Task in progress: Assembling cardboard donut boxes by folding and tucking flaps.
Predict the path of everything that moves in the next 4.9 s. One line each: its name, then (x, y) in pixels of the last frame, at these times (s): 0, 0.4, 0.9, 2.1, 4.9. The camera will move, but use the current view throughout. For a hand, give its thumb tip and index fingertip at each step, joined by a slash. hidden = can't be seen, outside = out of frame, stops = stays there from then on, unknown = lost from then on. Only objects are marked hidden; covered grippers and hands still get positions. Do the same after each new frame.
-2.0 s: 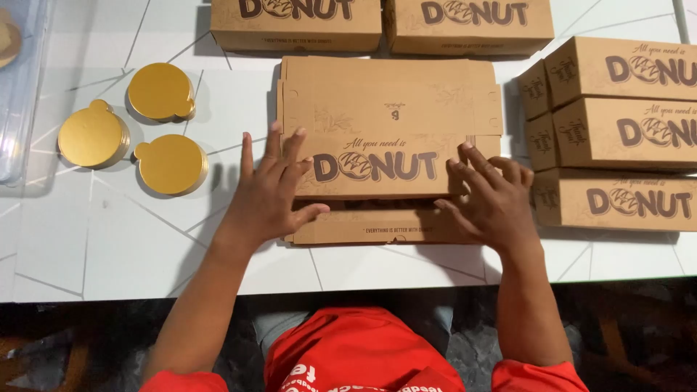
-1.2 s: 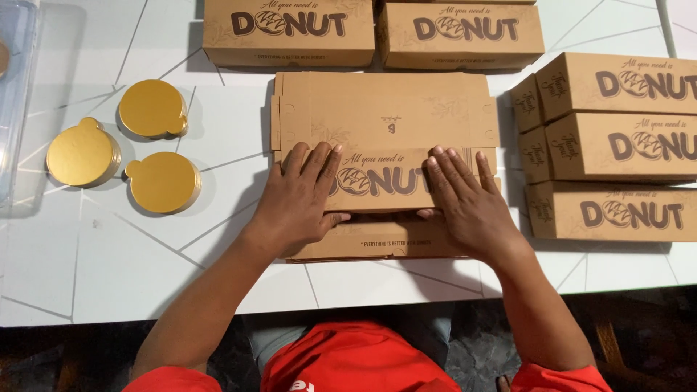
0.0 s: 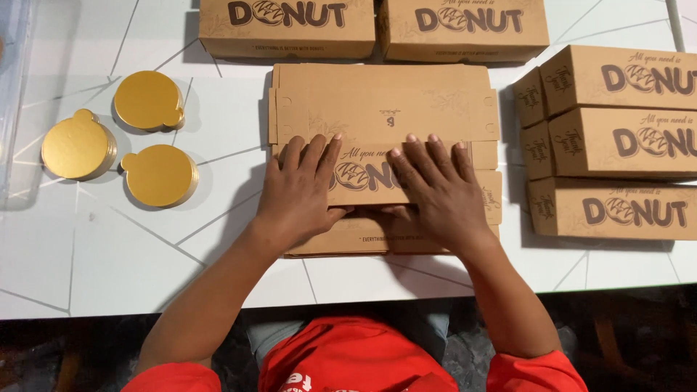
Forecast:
assembled brown donut box: (374, 174) (375, 173) (371, 175) (373, 175) (663, 213)
flat cardboard donut box blank: (383, 131) (383, 131) (383, 131) (383, 131) (385, 161)
left hand: (341, 215)/(336, 141) (312, 210)/(314, 161) (315, 214)/(310, 165) (303, 213)/(311, 166) (325, 260)/(325, 190)
right hand: (387, 213)/(394, 152) (438, 207)/(441, 167) (431, 203)/(443, 166) (417, 204)/(463, 155) (685, 238)/outside

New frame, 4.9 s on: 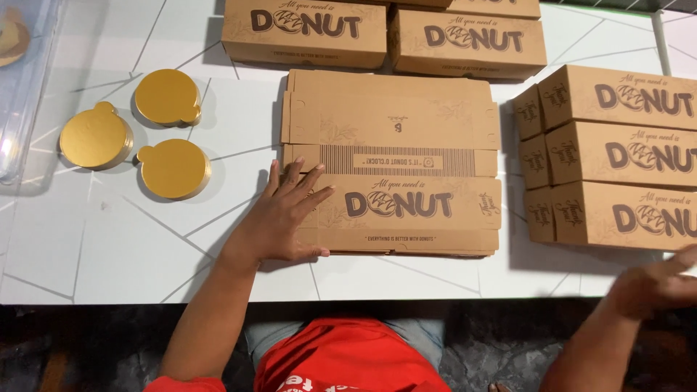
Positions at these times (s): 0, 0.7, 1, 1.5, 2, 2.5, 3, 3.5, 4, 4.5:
flat cardboard donut box blank: (390, 163) (389, 162) (388, 160) (387, 160) (399, 143) (387, 156) (378, 190) (377, 206) stops
left hand: (329, 255)/(333, 188) (325, 249)/(325, 216) (320, 249)/(322, 217) (299, 227)/(320, 222) (279, 173)/(308, 163) (271, 66)/(268, 31) (328, 132)/(328, 88) (339, 148)/(351, 140) (361, 150)/(361, 127) (398, 159)/(386, 122)
right hand: (671, 247)/outside (439, 256)/(446, 213) (448, 246)/(446, 214) (484, 232)/(456, 217) (526, 177)/(516, 174) (523, 93)/(530, 62) (453, 127)/(432, 100) (431, 142)/(414, 129) (383, 163)/(378, 124) (420, 155)/(431, 126)

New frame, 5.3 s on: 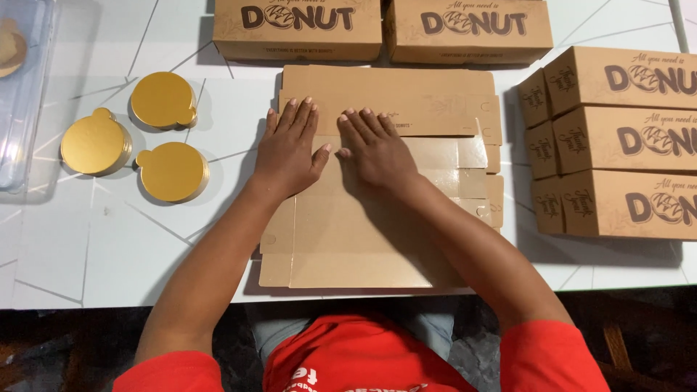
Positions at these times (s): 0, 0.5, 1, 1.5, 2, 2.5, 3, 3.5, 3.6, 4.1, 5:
left hand: (329, 147)/(315, 112) (353, 156)/(345, 116) (342, 136)/(334, 123) (333, 128)/(322, 114) (323, 160)/(341, 150) (351, 204)/(350, 171) (354, 205)/(351, 165) (393, 203)/(390, 164) (394, 203)/(391, 163) (333, 204)/(320, 155) (351, 207)/(338, 156)
right hand: (342, 151)/(344, 120) (429, 146)/(437, 119) (431, 146)/(436, 118) (440, 142)/(442, 117) (449, 163)/(445, 162) (407, 217)/(404, 178) (385, 205)/(383, 163) (421, 208)/(417, 169) (422, 208)/(418, 169) (394, 207)/(393, 164) (423, 208)/(432, 157)

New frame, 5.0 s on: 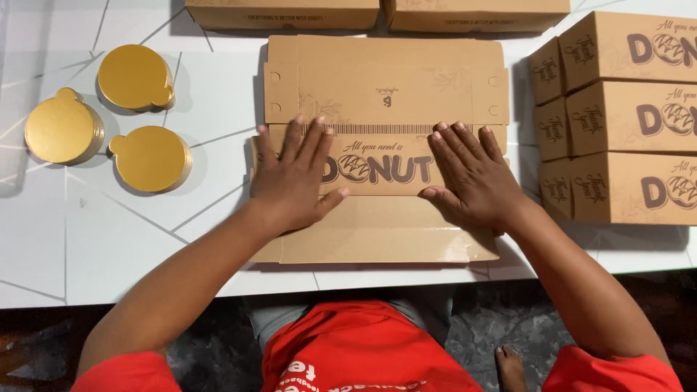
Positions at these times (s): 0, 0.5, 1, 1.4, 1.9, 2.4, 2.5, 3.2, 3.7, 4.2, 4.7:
flat cardboard donut box blank: (377, 196) (378, 196) (378, 185) (379, 175) (380, 175) (380, 171) (381, 171) (384, 126) (379, 113) stops
left hand: (347, 193)/(332, 136) (342, 230)/(343, 185) (339, 232)/(333, 227) (353, 216)/(368, 180) (347, 214)/(349, 187) (351, 219)/(352, 184) (351, 220)/(350, 184) (349, 141)/(320, 138) (353, 140)/(347, 100) (357, 157)/(337, 99) (399, 157)/(375, 98)
right hand: (424, 192)/(434, 137) (424, 191)/(434, 136) (407, 240)/(405, 220) (419, 209)/(392, 189) (357, 245)/(360, 202) (406, 235)/(413, 196) (395, 229)/(402, 193) (443, 164)/(447, 148) (414, 132)/(428, 98) (400, 145)/(409, 101) (422, 148)/(435, 104)

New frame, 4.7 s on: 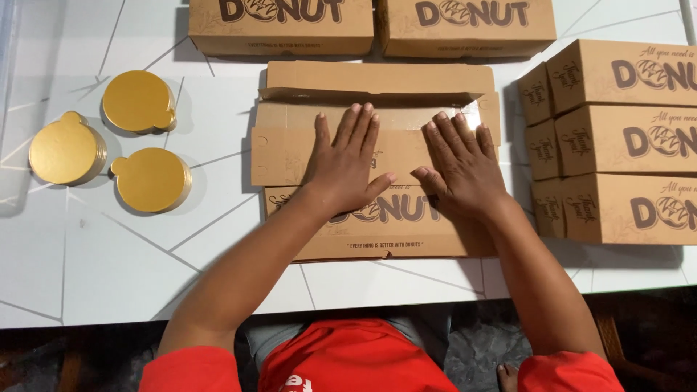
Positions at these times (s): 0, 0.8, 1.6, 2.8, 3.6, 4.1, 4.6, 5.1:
flat cardboard donut box blank: (372, 136) (376, 134) (376, 133) (371, 166) (377, 158) stops
left hand: (394, 178)/(371, 121) (328, 175)/(304, 117) (298, 185)/(291, 159) (245, 242)/(276, 243) (298, 231)/(275, 200) (293, 227)/(293, 227) (295, 232)/(292, 234) (298, 233)/(296, 234)
right hand: (417, 169)/(430, 126) (355, 179)/(363, 127) (450, 178)/(458, 149) (486, 227)/(482, 211) (459, 237)/(460, 230) (449, 239)/(449, 235) stops

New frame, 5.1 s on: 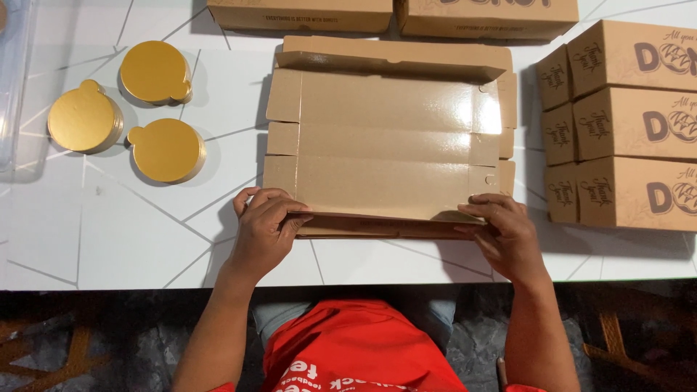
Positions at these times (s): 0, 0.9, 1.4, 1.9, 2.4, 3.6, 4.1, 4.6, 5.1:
flat cardboard donut box blank: (387, 139) (385, 150) (386, 159) (384, 159) (383, 159) (383, 157) (381, 159) (386, 158) (389, 152)
left hand: (310, 211)/(308, 212) (300, 225)/(297, 227) (314, 234)/(284, 217) (323, 233)/(298, 198) (329, 232)/(325, 199) (323, 207)/(311, 185) (322, 208)/(312, 184) (322, 207)/(311, 177) (329, 214)/(309, 179)
right hand: (466, 221)/(460, 215) (484, 222)/(478, 216) (461, 230)/(511, 204) (453, 227)/(508, 188) (448, 220)/(445, 192) (449, 194)/(455, 176) (451, 191)/(455, 173) (448, 196)/(451, 168) (447, 197)/(451, 168)

